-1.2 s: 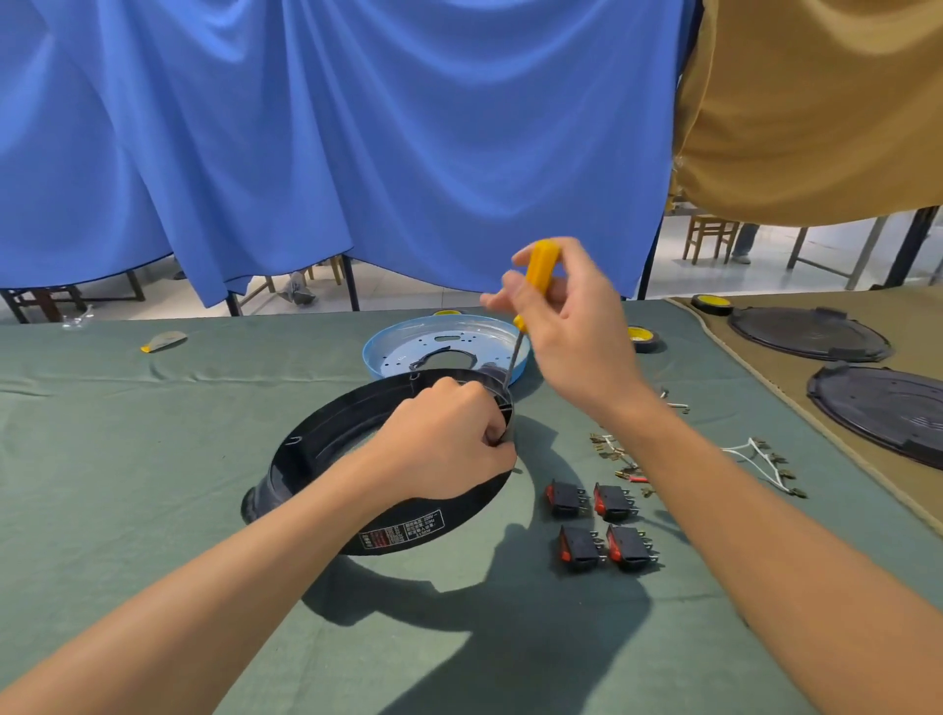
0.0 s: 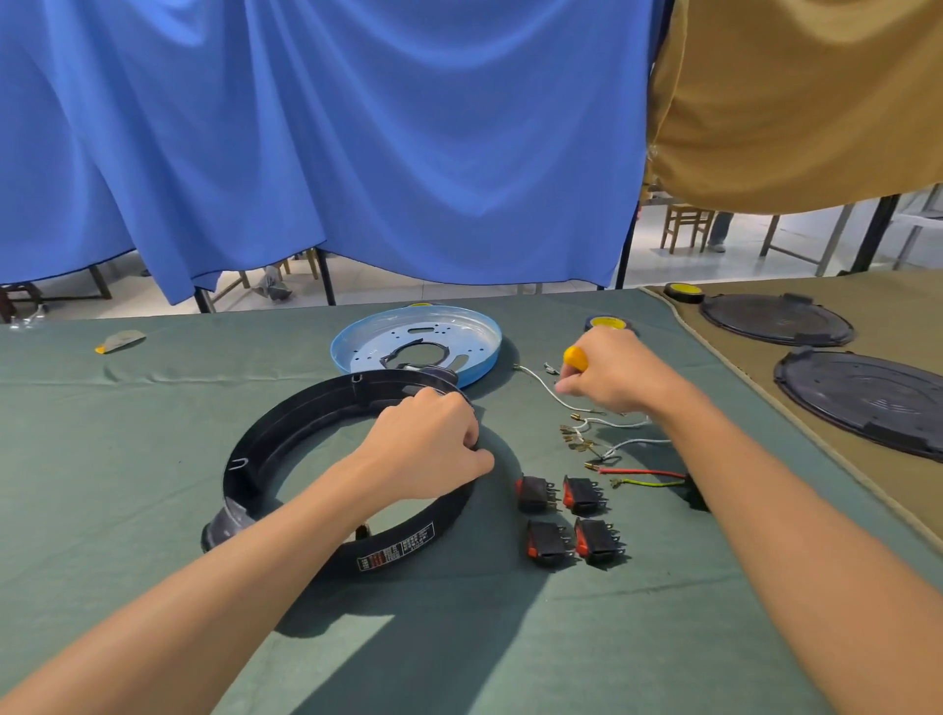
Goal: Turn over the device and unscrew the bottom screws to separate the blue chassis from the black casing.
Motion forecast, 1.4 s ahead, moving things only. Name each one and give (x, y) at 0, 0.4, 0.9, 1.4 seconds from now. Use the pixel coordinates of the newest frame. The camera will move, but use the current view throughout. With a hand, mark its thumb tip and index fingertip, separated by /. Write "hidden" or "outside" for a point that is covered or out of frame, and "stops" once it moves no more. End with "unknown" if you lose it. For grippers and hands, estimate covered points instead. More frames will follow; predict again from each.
yellow-handled screwdriver: (578, 360) (651, 335) (624, 343) (611, 346)
left hand: (482, 448)/(445, 458) (499, 415)/(453, 440) (494, 419)/(456, 446) (503, 413)/(458, 449)
right hand: (555, 387)/(563, 388) (629, 363)/(626, 363) (608, 370)/(607, 369) (601, 356)/(594, 351)

